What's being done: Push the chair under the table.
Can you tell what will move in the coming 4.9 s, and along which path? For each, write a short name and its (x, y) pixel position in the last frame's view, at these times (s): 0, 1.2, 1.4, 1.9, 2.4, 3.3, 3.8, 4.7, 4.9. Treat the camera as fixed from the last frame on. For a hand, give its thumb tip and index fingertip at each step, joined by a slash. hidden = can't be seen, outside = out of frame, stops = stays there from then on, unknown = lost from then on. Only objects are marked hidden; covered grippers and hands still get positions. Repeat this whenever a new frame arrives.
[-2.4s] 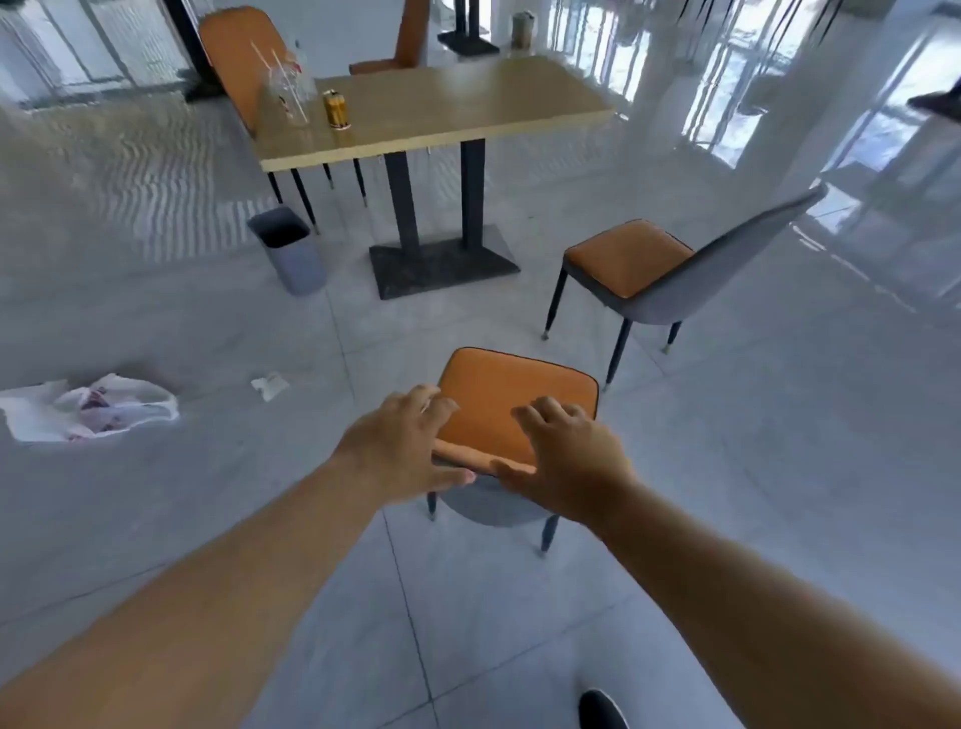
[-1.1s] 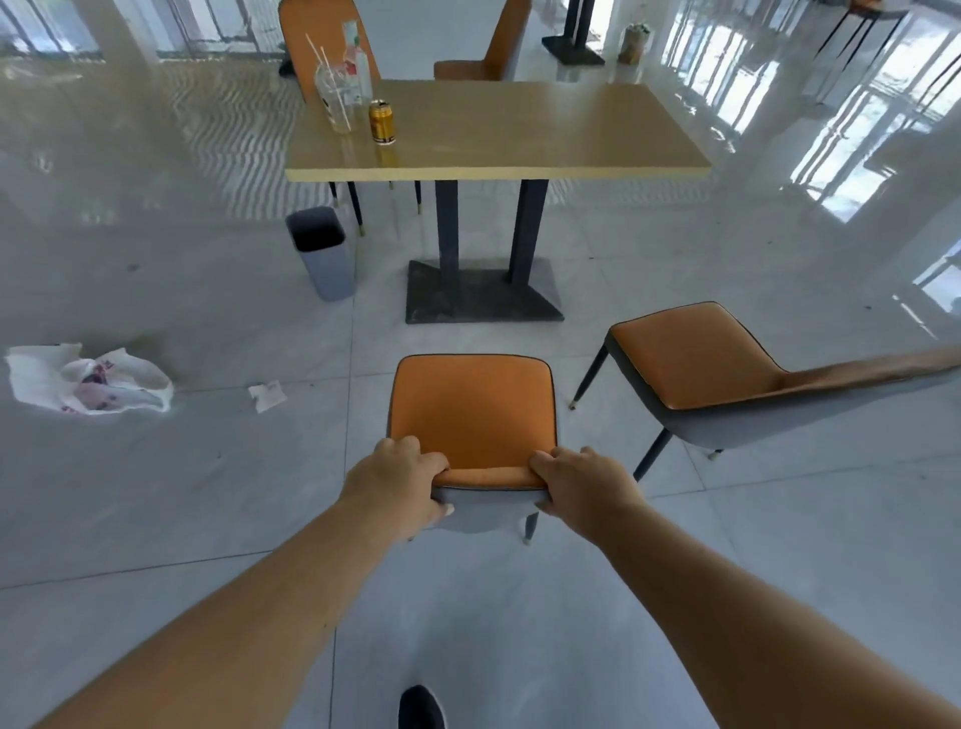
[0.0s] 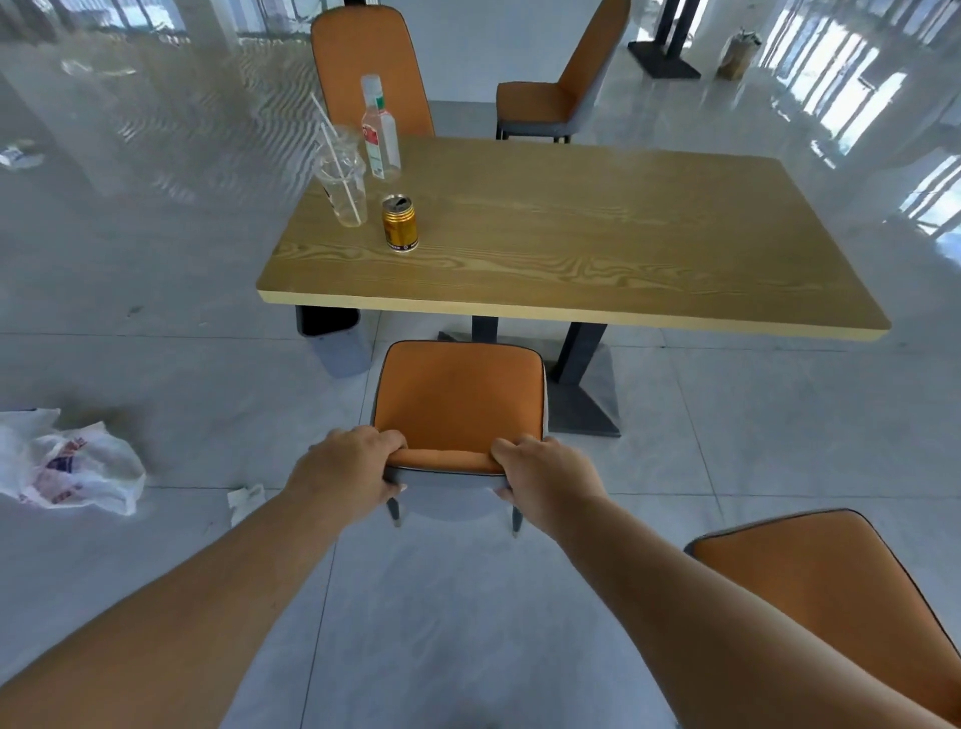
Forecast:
orange chair with grey back: (458, 428) (452, 435) (452, 435) (452, 435) (452, 435) (452, 435) (452, 435) (471, 434) (483, 432)
orange chair with grey back: (833, 601) (833, 601) (833, 601) (833, 601) (861, 673) (729, 492) (705, 438) stops
left hand: (408, 482)/(405, 451) outside outside outside outside (883, 623)/(863, 581) (763, 515)/(747, 474) (494, 520)/(506, 491) (520, 517)/(520, 488)
right hand: (488, 482)/(500, 463) outside outside outside outside outside/(940, 582) (876, 500)/(857, 478) (693, 510)/(679, 509) (677, 515)/(669, 510)

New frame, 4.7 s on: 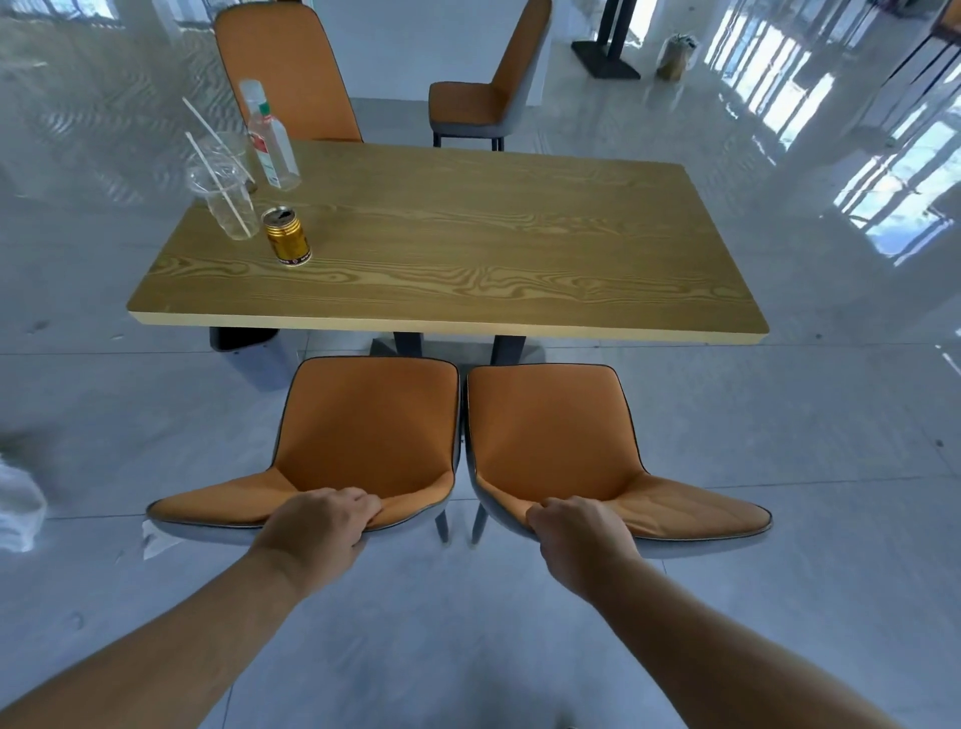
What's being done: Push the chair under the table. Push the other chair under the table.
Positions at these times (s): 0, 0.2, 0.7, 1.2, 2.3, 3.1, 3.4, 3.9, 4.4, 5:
orange chair with grey back: (353, 458) (355, 458) (305, 452) stops
orange chair with grey back: (571, 458) (571, 460) (606, 467) stops
left hand: (352, 553)/(364, 523) (376, 549)/(378, 519) (785, 157)/(689, 70) unknown
right hand: (553, 530)/(542, 529) (540, 535)/(534, 531) (883, 202)/(927, 114) unknown

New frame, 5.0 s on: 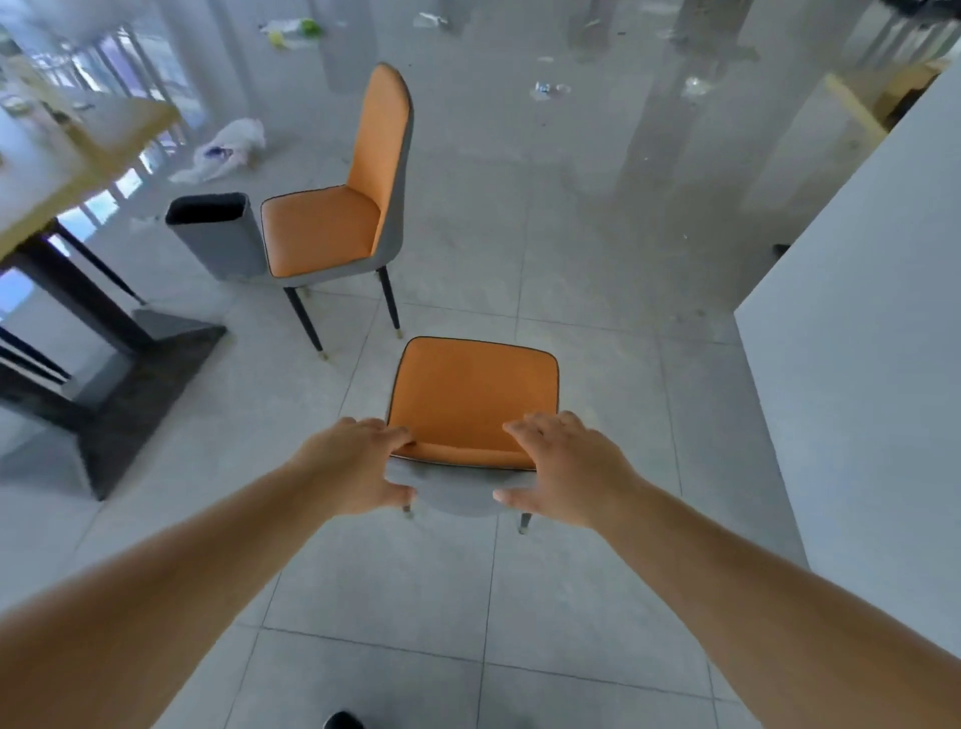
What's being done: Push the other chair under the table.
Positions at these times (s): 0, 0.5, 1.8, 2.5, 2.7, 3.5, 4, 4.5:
orange chair with grey back: (473, 421) (423, 424) (51, 420) (53, 437) stops
orange chair with grey back: (345, 210) (345, 210) (345, 210) (345, 210) (345, 210) (345, 210) (351, 165) (301, 189)
left hand: (421, 493)/(413, 437) (362, 497)/(342, 489) outside (65, 156)/(10, 157) (234, 54)/(188, 48) (406, 54)/(375, 55) (412, 108)/(399, 109) (339, 155)/(336, 150)
right hand: (498, 489)/(511, 425) (473, 467)/(450, 450) (47, 315)/(21, 321) (113, 141)/(92, 113) (258, 43)/(242, 11) (406, 38)/(385, 30) (403, 88)/(386, 93) (346, 126)/(334, 124)

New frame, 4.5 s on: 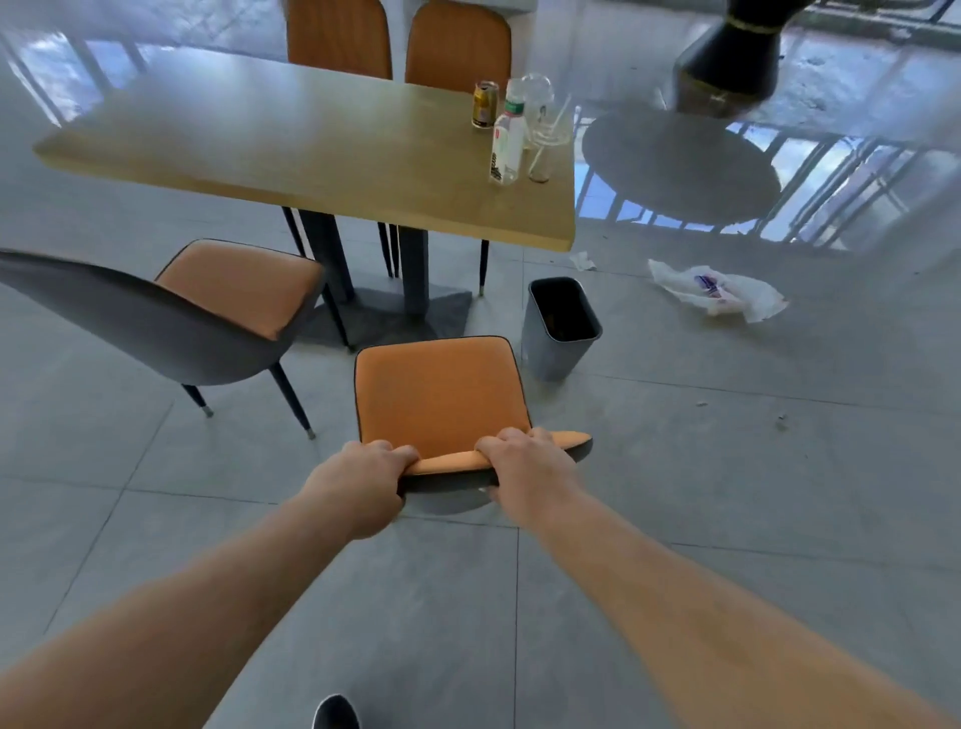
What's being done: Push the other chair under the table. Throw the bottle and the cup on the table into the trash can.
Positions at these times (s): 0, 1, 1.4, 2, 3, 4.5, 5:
orange chair with grey back: (210, 308) (210, 308) (199, 303) (184, 289) (266, 232) stops
orange chair with grey back: (447, 421) (374, 293) (354, 308) (339, 299) (386, 288) stops
left hand: (400, 483)/(421, 472) (286, 292)/(308, 273) (91, 283)/(91, 274) (107, 283)/(104, 283) outside outside outside
right hand: (485, 477)/(481, 456) (368, 298)/(379, 285) (343, 321)/(352, 309) (277, 304)/(268, 299) outside outside outside

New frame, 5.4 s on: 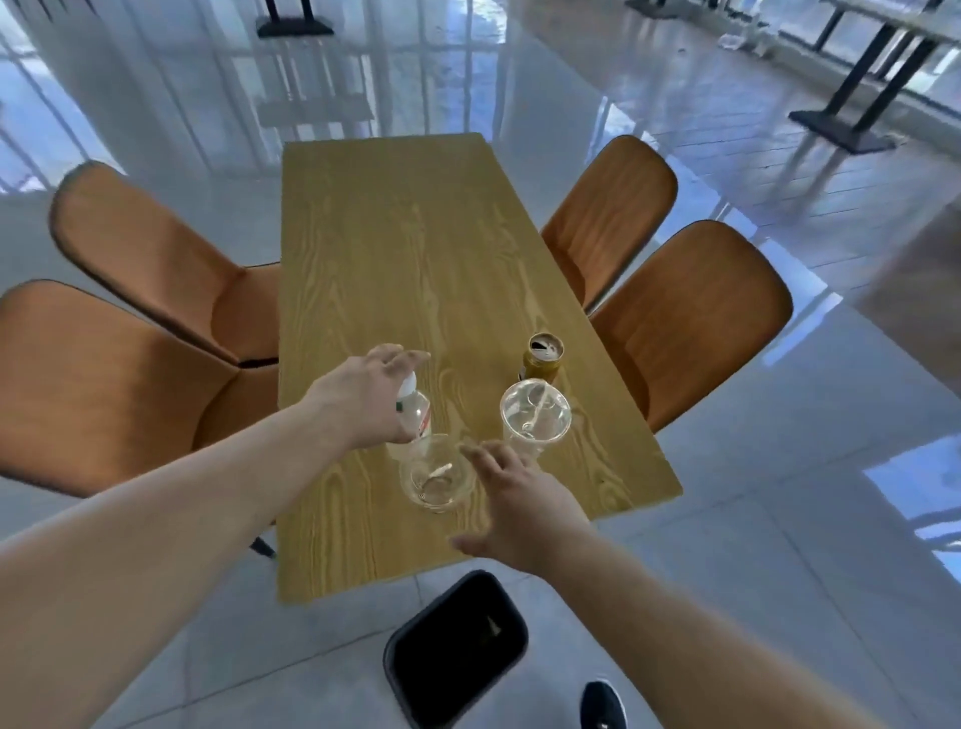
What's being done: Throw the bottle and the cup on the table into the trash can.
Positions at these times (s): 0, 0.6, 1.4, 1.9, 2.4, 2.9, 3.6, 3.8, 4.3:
clear plastic bottle with label: (408, 412) (299, 548) (376, 658) (425, 661) (445, 699) stops
clear flat-lid cup with straw: (437, 473) (406, 477) (477, 640) (479, 640) (521, 710) hidden hidden hidden hidden
clear dome-lid cup with straw: (533, 418) (533, 418) (533, 418) (533, 418) (533, 418) (533, 418) (452, 452) (407, 526) (379, 676)
gold drink can: (542, 358) (542, 358) (542, 358) (542, 358) (542, 358) (542, 358) (535, 395) (516, 438) (490, 588)
left hand: (420, 418)/(422, 348) (324, 529)/(282, 506) (417, 718)/(368, 706) (448, 691)/(422, 676) (497, 611)/(451, 592) (594, 438)/(509, 373) (515, 480)/(419, 416) (498, 585)/(353, 493) outside/(325, 664)
right hand: (448, 537)/(462, 437) (416, 527)/(400, 438) (484, 691)/(453, 571) (485, 668)/(470, 602) (544, 616)/(543, 582) (555, 374)/(553, 308) (541, 415)/(527, 344) (526, 472)/(504, 363) (491, 642)/(468, 535)

